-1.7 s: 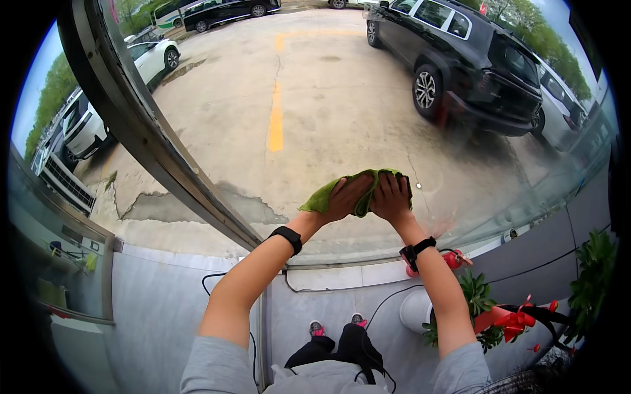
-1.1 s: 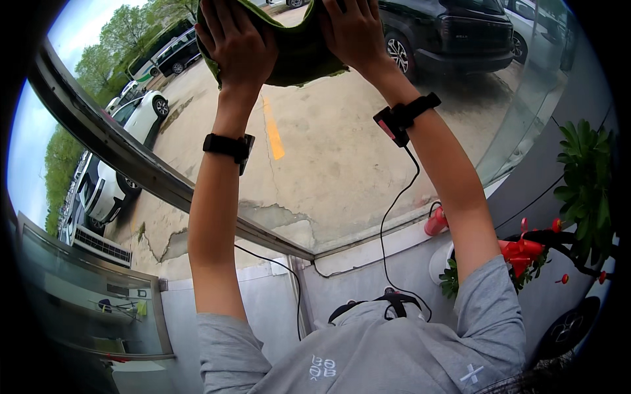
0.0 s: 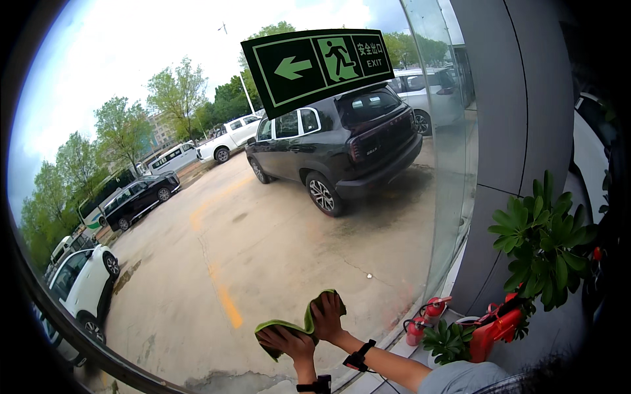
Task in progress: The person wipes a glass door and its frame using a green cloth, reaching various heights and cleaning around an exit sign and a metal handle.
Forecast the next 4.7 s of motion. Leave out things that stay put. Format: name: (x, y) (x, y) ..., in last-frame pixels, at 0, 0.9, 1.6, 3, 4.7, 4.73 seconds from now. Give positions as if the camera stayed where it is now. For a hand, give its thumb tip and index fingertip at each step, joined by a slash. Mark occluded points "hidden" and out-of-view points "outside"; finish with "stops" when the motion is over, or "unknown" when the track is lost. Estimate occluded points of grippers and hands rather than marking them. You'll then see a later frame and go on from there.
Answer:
green cloth: (304, 327) (281, 106) (356, 67) (373, 144) (364, 226) (360, 232)
left hand: (291, 329)/(270, 322) (271, 108)/(251, 71) (352, 61)/(350, 35) (370, 151)/(358, 122) (354, 236)/(349, 214) (348, 239)/(341, 218)
right hand: (306, 320)/(309, 303) (278, 104)/(265, 64) (355, 59)/(355, 31) (379, 128)/(391, 108) (375, 202)/(393, 185) (370, 205)/(390, 187)

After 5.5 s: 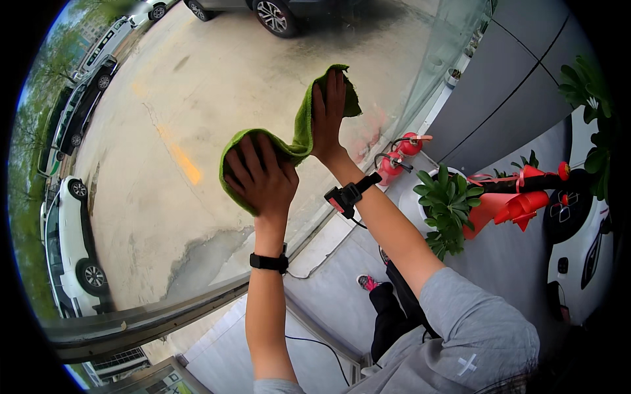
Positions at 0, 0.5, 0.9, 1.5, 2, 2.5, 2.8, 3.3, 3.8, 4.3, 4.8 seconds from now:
green cloth: (296, 146) (346, 150) (309, 171) (272, 234) (323, 271) (350, 320) (375, 370) (445, 393) outside outside outside
left hand: (278, 156)/(256, 134) (334, 165)/(341, 143) (294, 189)/(281, 170) (262, 240)/(254, 236) (314, 287)/(308, 279) (347, 340)/(339, 343) (377, 389)/(370, 392) outside outside outside outside
right hand: (299, 117)/(308, 85) (339, 134)/(372, 119) (299, 160)/(330, 135) (279, 227)/(272, 224) (335, 260)/(330, 254) (363, 303)/(364, 299) (383, 344)/(383, 342) (441, 381)/(442, 376) outside outside outside

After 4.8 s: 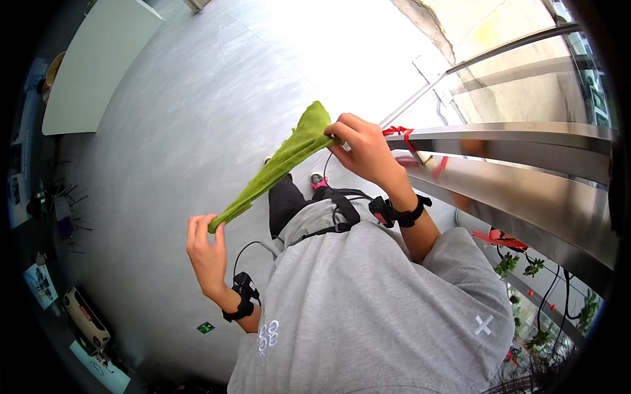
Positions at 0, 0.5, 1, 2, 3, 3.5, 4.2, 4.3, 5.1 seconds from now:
green cloth: (279, 163) (266, 49) (340, 8) (498, 73) hidden hidden hidden hidden hidden
left hand: (218, 224)/(213, 217) (194, 60)/(193, 54) outside (499, 42)/(519, 45) unknown
right hand: (331, 143)/(330, 134) (341, 65)/(344, 57) (398, 37)/(406, 26) (466, 112)/(475, 131) unknown

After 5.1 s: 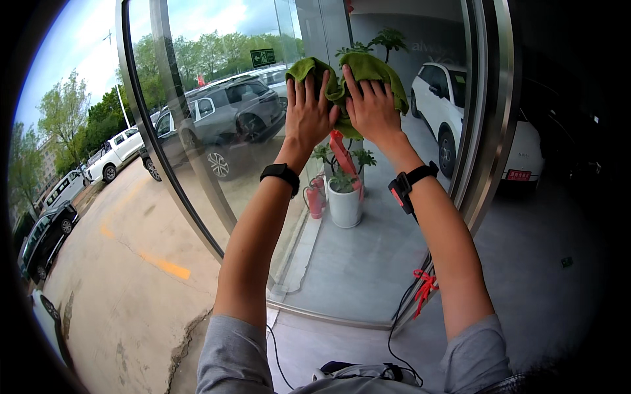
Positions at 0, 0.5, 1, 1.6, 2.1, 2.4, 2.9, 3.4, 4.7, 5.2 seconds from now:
green cloth: (340, 89) (340, 74) (425, 74) (419, 145) (400, 235) (392, 227) (355, 103) (284, 98) (191, 161) (217, 207)
left hand: (335, 105)/(325, 71) (337, 94)/(319, 63) (418, 48)/(404, 15) (419, 145)/(409, 111) (395, 241)/(397, 221) (382, 231)/(387, 214) (344, 105)/(334, 74) (282, 102)/(275, 75) (192, 170)/(186, 156) (219, 217)/(209, 200)
right hand: (348, 100)/(344, 67) (346, 91)/(344, 59) (441, 65)/(461, 40) (429, 158)/(449, 138) (401, 244)/(415, 231) (395, 235)/(407, 219) (365, 109)/(371, 78) (294, 101)/(284, 74) (196, 173)/(185, 157) (225, 216)/(213, 203)

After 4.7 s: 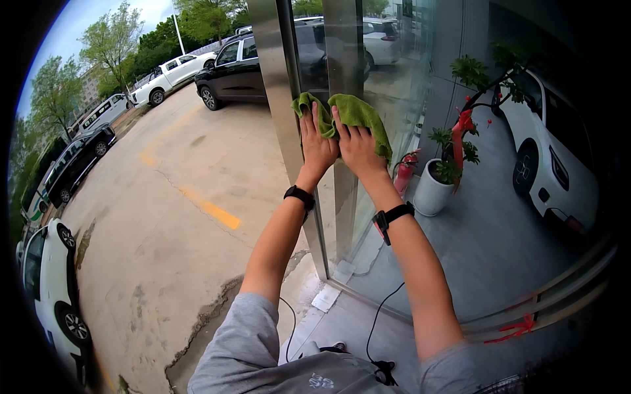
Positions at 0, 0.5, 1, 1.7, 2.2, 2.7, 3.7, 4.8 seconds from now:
green cloth: (337, 116) (348, 188) (455, 103) (438, 224) (463, 221) (511, 209) (531, 242) (500, 290)
left hand: (332, 130)/(328, 105) (345, 200)/(338, 174) (429, 81)/(421, 55) (426, 214)/(419, 192) (440, 214)/(439, 187) (499, 211)/(493, 180) (521, 244)/(534, 219) (491, 293)/(497, 286)
right hand: (342, 137)/(334, 109) (357, 203)/(347, 183) (475, 94)/(496, 68) (453, 228)/(478, 225) (488, 231)/(507, 220) (538, 220)/(558, 214) (542, 260)/(558, 255) (509, 298)/(523, 300)

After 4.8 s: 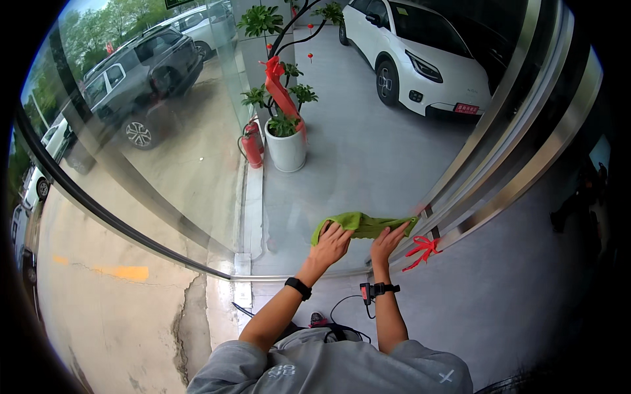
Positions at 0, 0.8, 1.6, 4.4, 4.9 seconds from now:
green cloth: (365, 226) (387, 215) (235, 219) hidden hidden
left hand: (348, 236)/(351, 227) (371, 223)/(377, 207) (218, 217)/(197, 205) unknown
right hand: (387, 226)/(409, 220) (410, 211)/(431, 202) (255, 215)/(258, 197) unknown

